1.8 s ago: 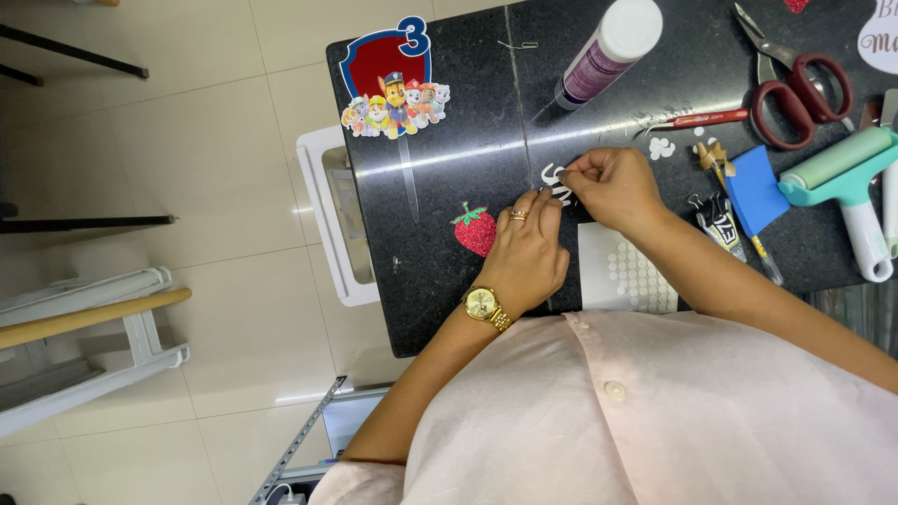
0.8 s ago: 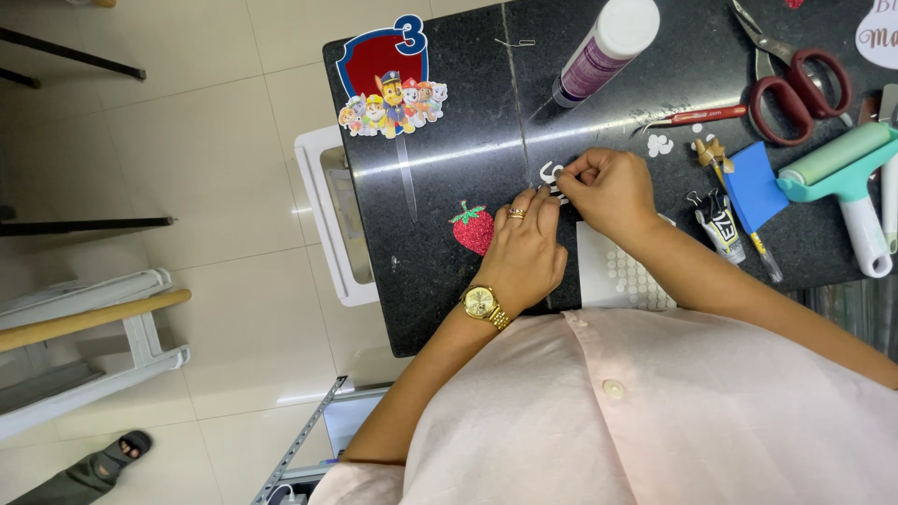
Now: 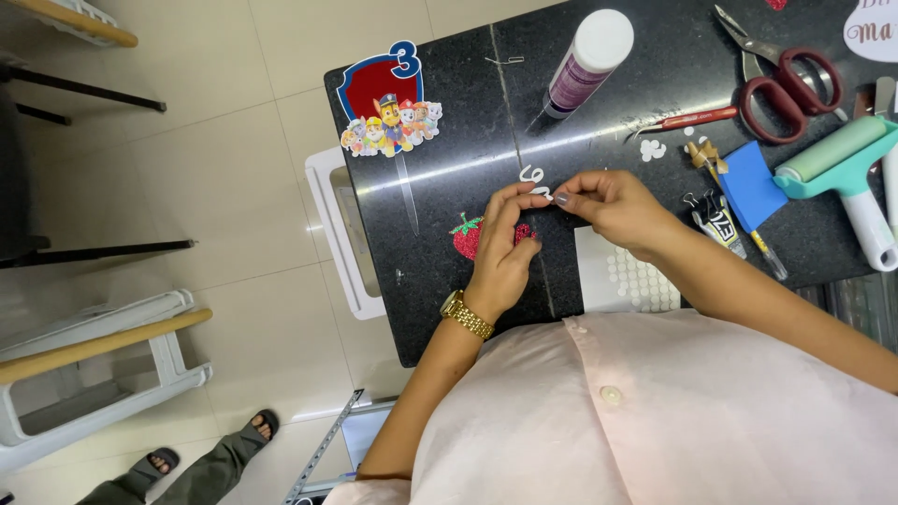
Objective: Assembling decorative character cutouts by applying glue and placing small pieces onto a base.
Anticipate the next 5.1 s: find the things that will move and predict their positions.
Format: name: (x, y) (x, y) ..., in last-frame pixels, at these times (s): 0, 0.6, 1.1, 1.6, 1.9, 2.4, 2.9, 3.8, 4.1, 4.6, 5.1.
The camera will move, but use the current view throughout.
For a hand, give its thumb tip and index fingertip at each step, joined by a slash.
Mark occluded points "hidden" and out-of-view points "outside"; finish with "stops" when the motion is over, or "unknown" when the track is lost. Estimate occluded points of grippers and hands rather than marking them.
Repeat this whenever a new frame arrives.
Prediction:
red glitter 'ne' lettering cutout with white back: (536, 185) (534, 186) (532, 186) (531, 186) (530, 186) (531, 186) (530, 187) (551, 192) (552, 209) (579, 213) (596, 207)
left hand: (531, 244)/(545, 205) (523, 245)/(527, 198) (525, 245)/(526, 195) (525, 245)/(526, 194) (526, 246)/(525, 195) (527, 248)/(525, 195) (527, 247)/(525, 195) (530, 221)/(519, 198) (544, 210)/(546, 214) (570, 213)/(571, 216) (587, 204)/(582, 204)
right hand: (559, 199)/(553, 202) (560, 179)/(561, 178) (552, 187)/(555, 188) (550, 187)/(555, 187) (552, 182)/(556, 184) (551, 185)/(554, 187) (547, 190)/(555, 190) (569, 197)/(565, 183) (573, 210)/(567, 204) (596, 213)/(592, 213) (624, 193)/(617, 192)

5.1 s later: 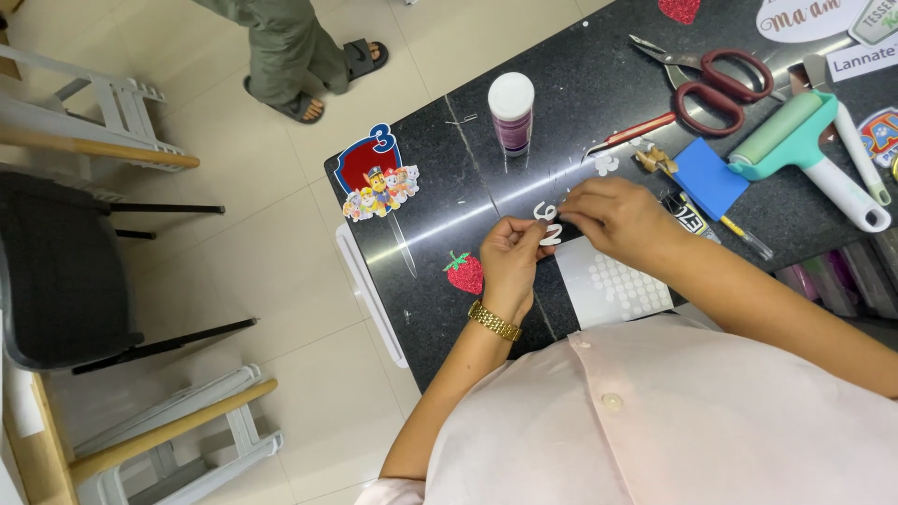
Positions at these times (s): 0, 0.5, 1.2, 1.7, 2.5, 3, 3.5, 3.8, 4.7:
red glitter 'ne' lettering cutout with white back: (549, 224) (556, 217) (553, 208) (555, 210) (562, 204) (536, 212) (544, 234) (542, 236) (516, 238)
left hand: (545, 223)/(542, 225) (552, 217)/(545, 214) (555, 215)/(546, 206) (551, 219)/(547, 208) (516, 212)/(526, 196) (528, 221)/(526, 215) (528, 233)/(529, 220) (527, 235)/(530, 221) (502, 235)/(498, 227)
right hand: (564, 209)/(558, 209) (563, 206)/(566, 207) (558, 201)/(556, 202) (559, 201)/(560, 201) (572, 186)/(560, 176) (561, 211)/(554, 199) (536, 215)/(543, 215) (538, 213)/(547, 214) (510, 153)/(517, 114)

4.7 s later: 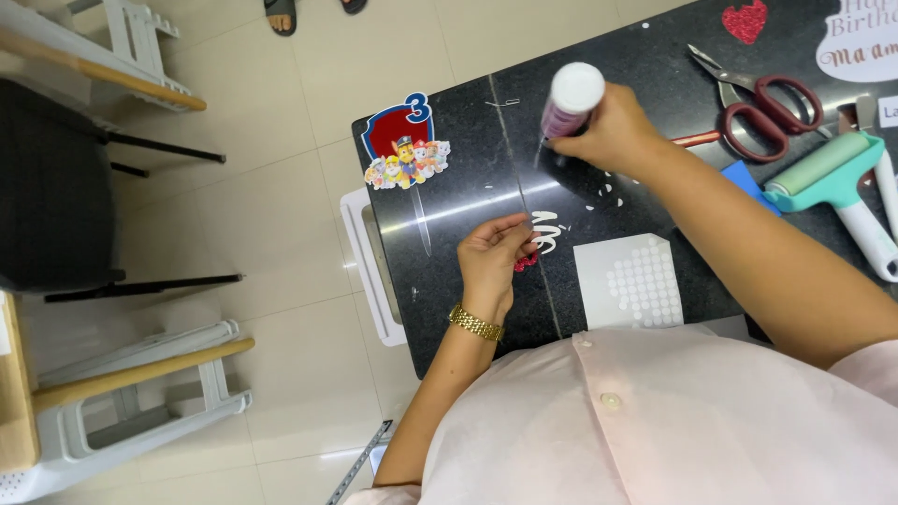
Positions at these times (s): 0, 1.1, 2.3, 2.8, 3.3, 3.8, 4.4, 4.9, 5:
purple and white glue bottle: (570, 108) (591, 148) (590, 159) (589, 160) (589, 163) (594, 175) (606, 171) (607, 82) (595, 85)
left hand: (530, 226)/(527, 217) (531, 219)/(520, 214) (530, 216)/(520, 214) (530, 216)/(521, 215) (531, 216)/(523, 215) (530, 215)/(522, 214) (526, 215)/(519, 214) (517, 225)/(508, 216) (512, 227)/(503, 218)
right hand: (552, 144)/(566, 105) (572, 169)/(580, 138) (570, 180)/(577, 148) (568, 181)/(575, 150) (564, 186)/(572, 156) (570, 200)/(576, 166) (581, 196)/(590, 162) (582, 101)/(612, 68) (572, 106)/(603, 72)

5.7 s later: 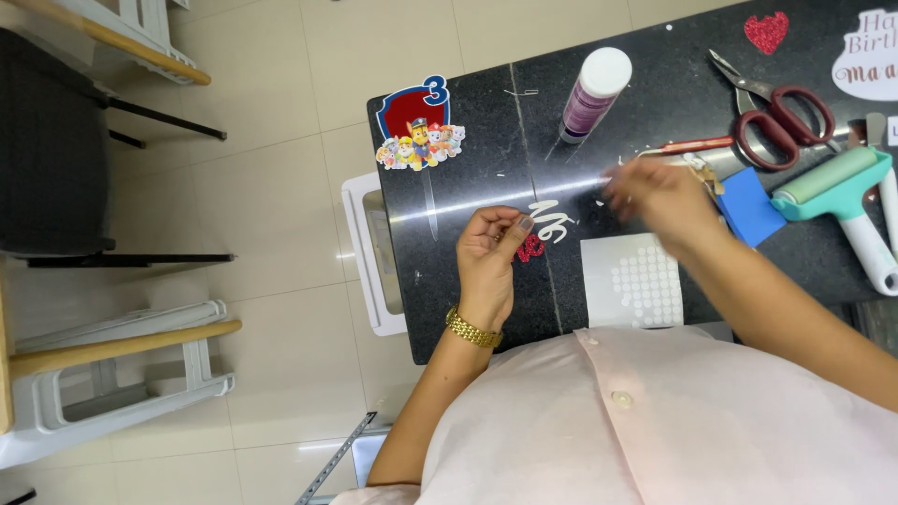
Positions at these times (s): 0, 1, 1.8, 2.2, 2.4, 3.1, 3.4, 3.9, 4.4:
red glitter 'ne' lettering cutout with white back: (549, 222) (550, 263) (528, 249) stops
left hand: (529, 218)/(516, 210) (532, 253)/(524, 239) (498, 254)/(499, 250) (497, 252)/(498, 246) (499, 252)/(498, 239) stops
right hand: (615, 180)/(611, 184) (566, 260)/(557, 262) (546, 233)/(544, 237) (545, 233)/(544, 239) (543, 234)/(544, 239) (541, 235)/(542, 240) (541, 236)/(542, 240) (546, 231)/(540, 223) (534, 243)/(526, 231)

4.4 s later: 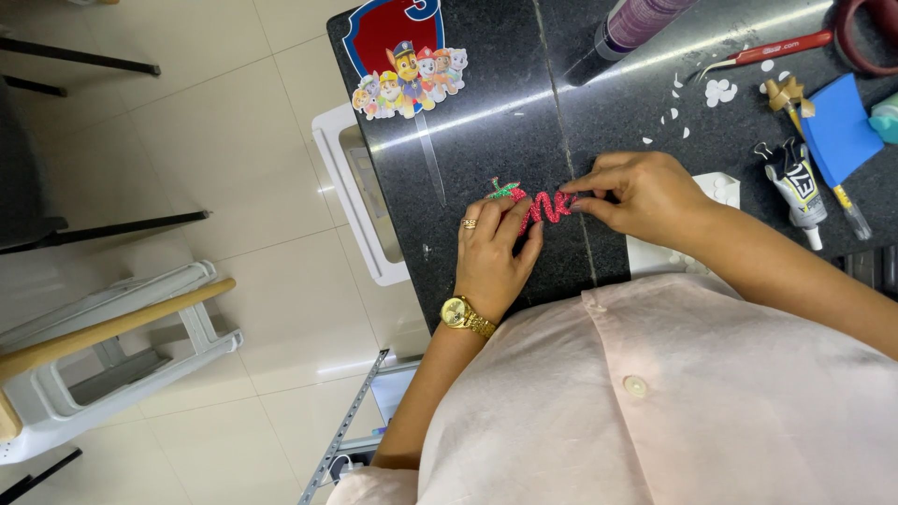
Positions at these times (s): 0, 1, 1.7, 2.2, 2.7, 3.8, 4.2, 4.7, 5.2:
red glitter heart-shaped berry cutout with white back: hidden hidden outside outside (593, 187) (502, 218) stops
left hand: (537, 222)/(531, 201) (507, 232)/(517, 207) (493, 226)/(507, 220) (459, 244)/(472, 229) (516, 262)/(482, 240) (512, 245)/(476, 217) stops
right hand: (573, 202)/(562, 188) (559, 261)/(534, 214) outside outside (632, 165)/(621, 149) (522, 197)/(519, 194) (521, 197)/(518, 193) (539, 212)/(529, 194) (538, 214)/(529, 197)

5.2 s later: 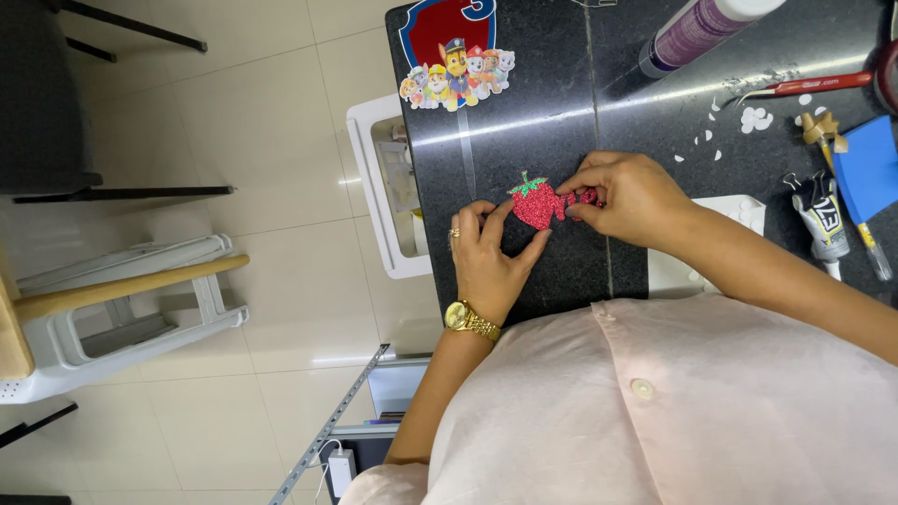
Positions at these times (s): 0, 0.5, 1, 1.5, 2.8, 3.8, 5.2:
red glitter heart-shaped berry cutout with white back: (535, 205) (535, 205) (536, 207) (576, 208) (639, 151) (647, 159) (666, 157)
red curved tweezers: (807, 86) (807, 86) (807, 86) (807, 86) (807, 86) (778, 81) (725, 185)
left hand: (545, 231)/(511, 204) (544, 231)/(511, 202) (543, 231)/(511, 201) (582, 237)/(553, 203) (681, 270)/(679, 250) (654, 162)/(637, 147) (662, 164)/(647, 150)
right hand: (571, 210)/(565, 193) (571, 210)/(565, 194) (574, 209)/(566, 194) (603, 203)/(599, 194) (709, 234)/(705, 236) (792, 91)/(803, 75) (721, 189)/(730, 163)

